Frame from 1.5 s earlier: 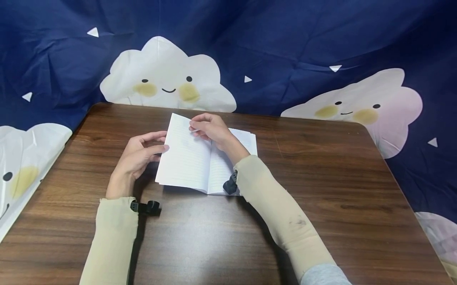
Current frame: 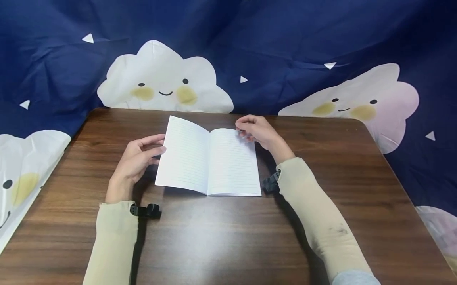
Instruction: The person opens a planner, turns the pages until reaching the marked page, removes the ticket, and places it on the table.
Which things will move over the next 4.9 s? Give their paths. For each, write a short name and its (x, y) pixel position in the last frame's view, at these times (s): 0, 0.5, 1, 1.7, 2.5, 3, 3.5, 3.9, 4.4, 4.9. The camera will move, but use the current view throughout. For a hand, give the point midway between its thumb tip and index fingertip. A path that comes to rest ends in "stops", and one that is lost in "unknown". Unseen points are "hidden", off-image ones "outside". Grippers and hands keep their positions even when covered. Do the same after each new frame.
right hand: (241, 124) (249, 131) (251, 136) (251, 133) (251, 129) (243, 126) (227, 122) (217, 121) (202, 124) (194, 127)

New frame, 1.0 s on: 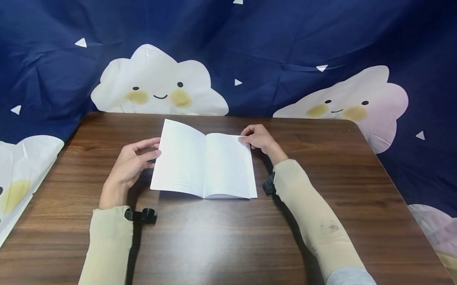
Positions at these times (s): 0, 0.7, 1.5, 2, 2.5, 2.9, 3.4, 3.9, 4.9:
right hand: (246, 138) (246, 135) (246, 131) (238, 128) (222, 124) (211, 124) (197, 127) (189, 130) (198, 127)

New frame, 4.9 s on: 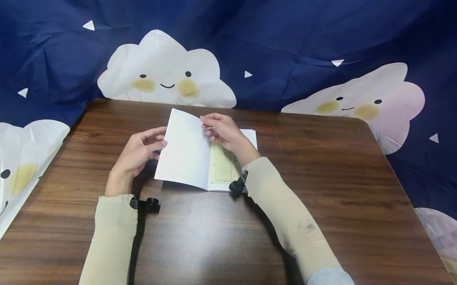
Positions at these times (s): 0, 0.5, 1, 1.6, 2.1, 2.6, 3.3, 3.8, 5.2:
pale yellow paper ticket: (224, 161) (224, 161) (224, 161) (224, 161) (224, 161) (227, 158) (228, 157) (229, 156) (252, 147)
right hand: (206, 120) (226, 122) (240, 125) (246, 131) (242, 136) (240, 138) (242, 134) (244, 131) (268, 120)

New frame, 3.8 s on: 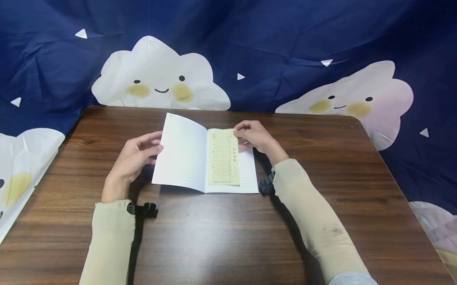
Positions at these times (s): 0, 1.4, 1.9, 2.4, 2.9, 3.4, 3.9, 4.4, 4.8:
pale yellow paper ticket: (224, 157) (246, 147) (264, 149) (278, 151) (287, 150) (291, 156) stops
right hand: (238, 132) (262, 121) (278, 122) (292, 125) (301, 124) (304, 132) stops

